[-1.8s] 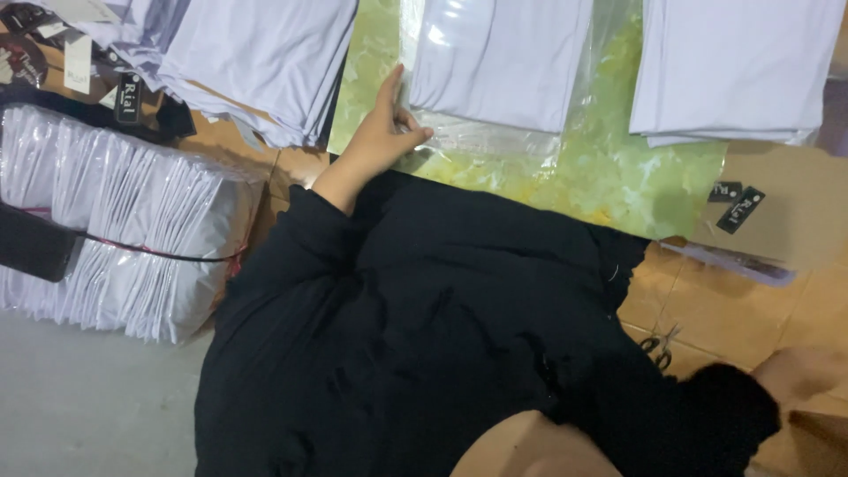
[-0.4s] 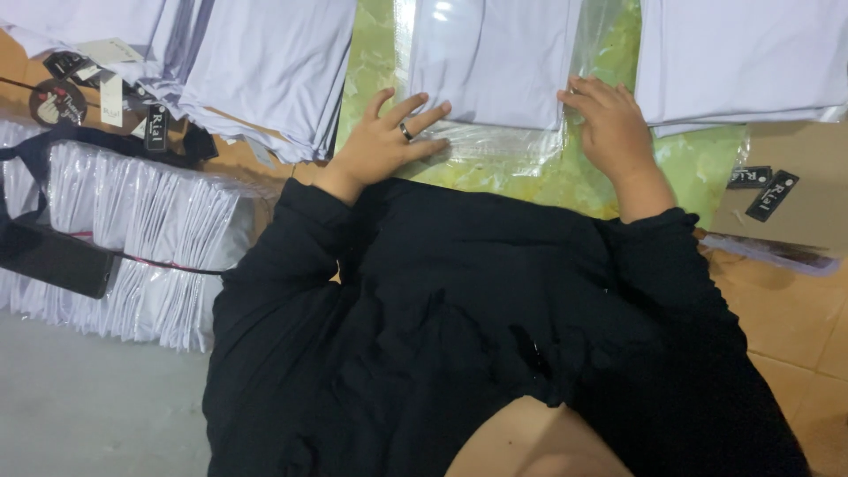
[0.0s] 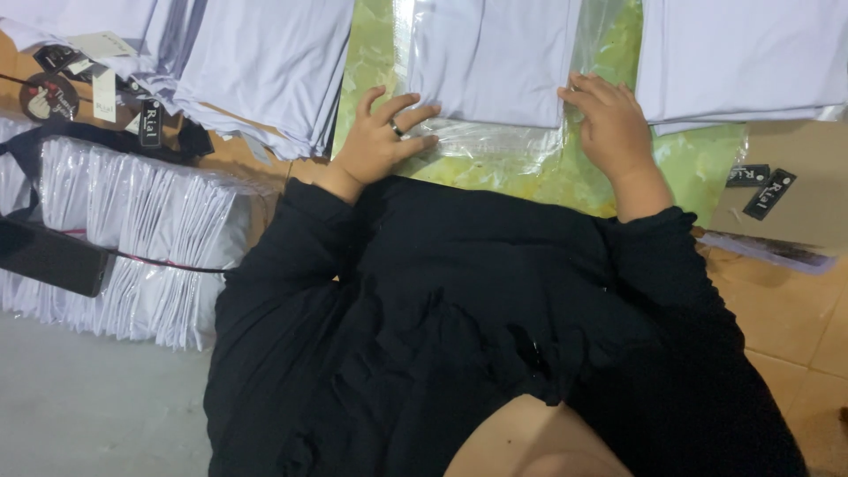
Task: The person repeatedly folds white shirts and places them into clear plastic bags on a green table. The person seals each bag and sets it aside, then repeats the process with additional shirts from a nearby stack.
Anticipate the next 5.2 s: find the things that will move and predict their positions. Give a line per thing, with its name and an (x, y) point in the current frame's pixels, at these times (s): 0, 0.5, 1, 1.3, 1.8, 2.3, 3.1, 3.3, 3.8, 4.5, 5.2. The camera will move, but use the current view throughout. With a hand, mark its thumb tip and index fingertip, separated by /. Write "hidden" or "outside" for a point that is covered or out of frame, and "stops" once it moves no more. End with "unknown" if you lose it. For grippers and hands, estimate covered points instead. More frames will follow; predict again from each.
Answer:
white shirt in clear plastic bag: (488, 56) (486, 56) (480, 72) (479, 72) (480, 74) (481, 75) (480, 71) (480, 60) (476, 53) (481, 39) outside
left hand: (437, 139)/(430, 138) (403, 165)/(413, 161) (403, 166)/(405, 159) (407, 163)/(404, 159) (400, 144)/(392, 145) (408, 118)/(400, 126) (433, 119)/(438, 83) (461, 139)/(451, 84) (413, 83)/(366, 34) (424, 72)/(396, 12) (426, 16)/(455, 4)
right hand: (594, 115)/(562, 92) (593, 113)/(562, 91) (551, 159)/(557, 156) (550, 157)/(553, 158) (563, 143)/(560, 143) (561, 117)/(560, 124) (517, 123)/(518, 87) (494, 151)/(508, 91) (515, 144)/(544, 87) (557, 91)/(593, 32) outside

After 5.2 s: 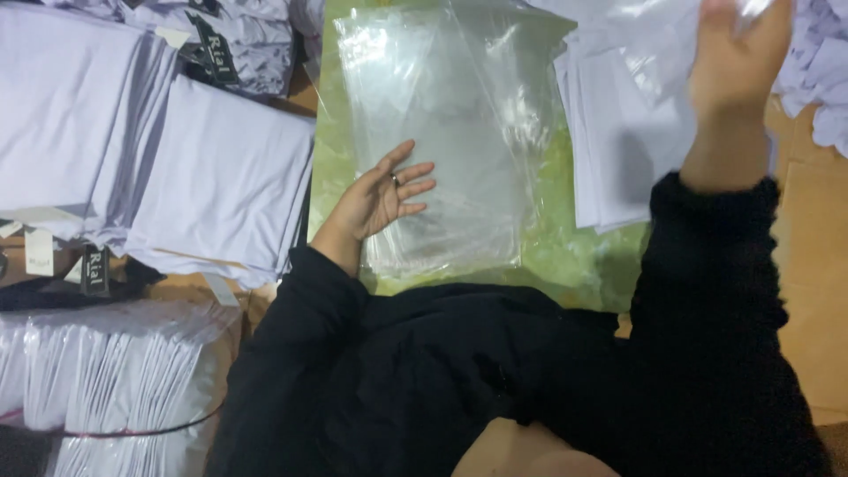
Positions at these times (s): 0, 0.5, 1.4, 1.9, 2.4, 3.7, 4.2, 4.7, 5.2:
white shirt in clear plastic bag: (669, 33) outside outside outside outside hidden hidden hidden hidden
folded white shirt: (643, 152) (643, 152) (643, 152) (643, 152) (643, 152) (675, 153) (671, 116) (505, 165) (482, 181)
left hand: (390, 164)/(413, 144) (392, 156)/(418, 142) (391, 155)/(417, 141) (388, 154)/(419, 140) (389, 150)/(419, 137) (420, 237)/(430, 211) (425, 235)/(432, 210) (442, 212)/(466, 206) (435, 218)/(423, 189)
right hand: (678, 25)/outside (531, 2)/outside outside unknown

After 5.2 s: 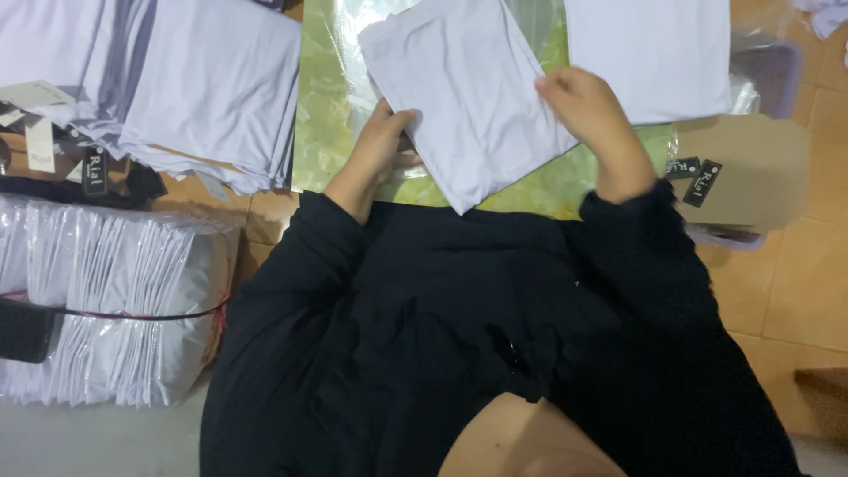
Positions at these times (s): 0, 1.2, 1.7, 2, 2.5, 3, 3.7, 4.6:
folded white shirt: (470, 95) (459, 103) (450, 93) (444, 99) (457, 100) (526, 84) (509, 115) (627, 113)
clear plastic bag: (355, 60) (355, 60) (355, 60) (355, 60) (355, 60) (355, 60) (355, 60) (428, 70)
left hand: (412, 111)/(403, 90) (387, 47)/(385, 34) (378, 35)/(377, 12) (370, 42)/(376, 37) outside (425, 52)/(407, 1) (475, 49)/(470, 30) (452, 111)/(436, 101)
right hand: (538, 82)/(543, 97) (490, 37)/(485, 36) (490, 25)/(472, 6) (482, 41)/(461, 26) (405, 67)/(412, 25) (555, 31)/outside (539, 74)/(525, 49) (640, 40)/(617, 37)

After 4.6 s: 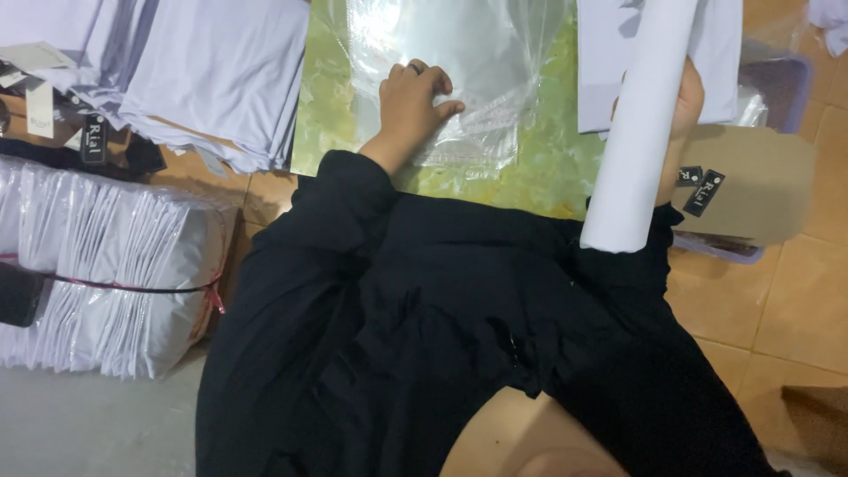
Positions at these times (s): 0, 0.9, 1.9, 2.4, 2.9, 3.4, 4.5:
folded white shirt: (643, 117) (527, 162) (485, 84) (506, 81) (489, 85) stops
clear plastic bag: (444, 60) (452, 44) (503, 47) (502, 45) (478, 53) stops
left hand: (464, 105)/(449, 93) (444, 51)/(448, 64) (466, 67)/(436, 28) (438, 68)/(412, 44) (421, 66)/(424, 49) (423, 67)/(423, 46) (428, 89)/(422, 75)
right hand: (659, 43)/(636, 40) (521, 111)/(508, 113) (506, 36)/(504, 33) (480, 28)/outside (464, 98)/(457, 77) (437, 42)/(444, 46) (547, 117)/(549, 116)

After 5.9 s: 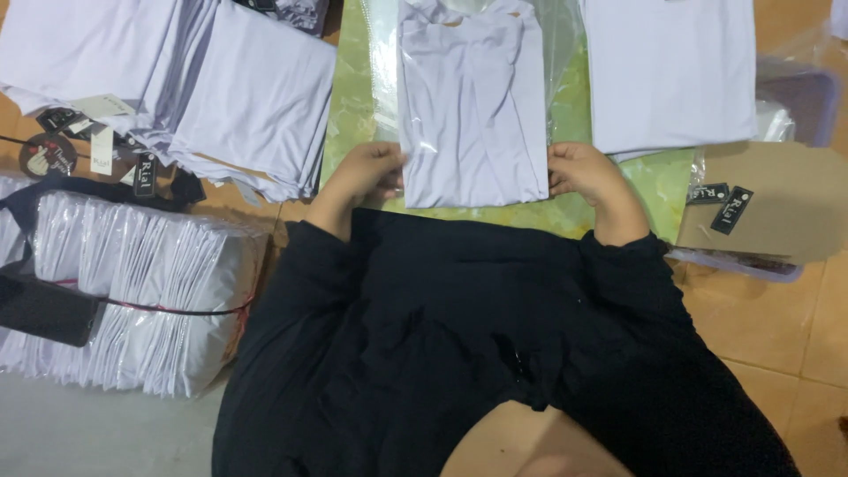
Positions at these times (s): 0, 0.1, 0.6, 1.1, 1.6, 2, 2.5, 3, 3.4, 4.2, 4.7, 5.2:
folded white shirt: (473, 106) (473, 104) (476, 74) (460, 58) (454, 70) (458, 74) (472, 121) (479, 108) (473, 101) (459, 106) (464, 103) (470, 104)
clear plastic bag: (473, 80) (473, 80) (476, 71) (463, 80) (457, 85) (457, 82) (469, 129) (480, 112) (474, 107) (463, 106) (467, 106) (473, 110)
left hand: (404, 156)/(407, 162) (403, 171)/(407, 176) (405, 139)/(409, 148) (409, 159)/(413, 171) (417, 140)/(413, 131) (487, 163)/(482, 160) (409, 90)/(383, 54) (419, 97)/(380, 55) (391, 84)/(361, 46) (356, 87)/(342, 53) (408, 106)/(378, 63) (403, 110)/(388, 48)
right hand: (535, 160)/(535, 167) (534, 160)/(536, 167) (542, 136)/(539, 142) (559, 132)/(552, 136) (540, 167)/(529, 143) (470, 136)/(466, 96) (450, 149)/(442, 104) (425, 87)/(432, 30) (414, 99)/(422, 45) (383, 151)/(362, 120) (443, 115)/(447, 55) (566, 129)/(548, 106)

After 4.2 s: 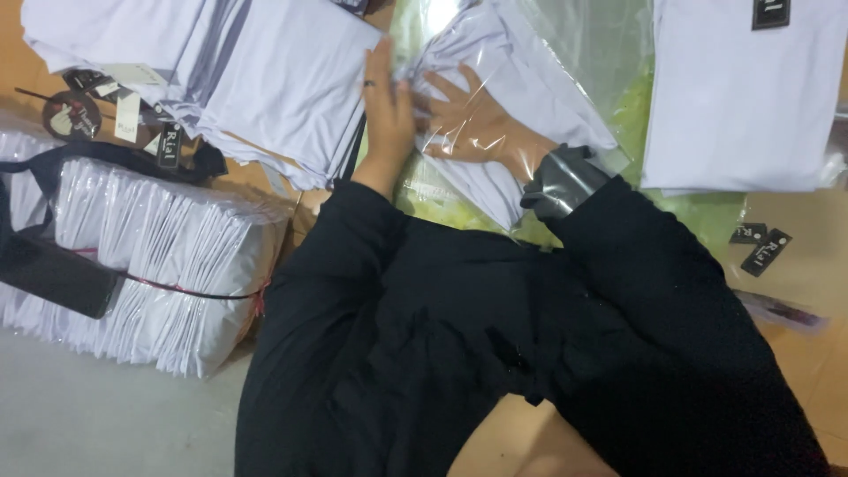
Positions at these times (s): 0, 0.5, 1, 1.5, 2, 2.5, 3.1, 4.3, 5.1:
folded white shirt: (506, 113) (512, 110) (517, 112) (516, 116) (519, 122) (527, 118) (514, 120) (497, 121) (503, 120)
clear plastic bag: (510, 114) (515, 114) (520, 119) (517, 122) (520, 128) (531, 121) (521, 124) (501, 125) (507, 127)
left hand: (400, 81)/(390, 41) (451, 105)/(425, 55) (445, 109)/(439, 40) (479, 102)/(466, 48) (472, 85)/(457, 31) (474, 83)/(449, 22) (444, 100)/(409, 46) (393, 91)/(394, 57) (438, 124)/(423, 69)
right hand: (420, 151)/(400, 114) (488, 121)/(501, 56) (615, 151)/(601, 124) (637, 154)/(624, 135) (548, 163)/(550, 120) (499, 94)/(496, 62) (481, 113)/(479, 50) (414, 159)/(394, 128) (457, 105)/(469, 53)

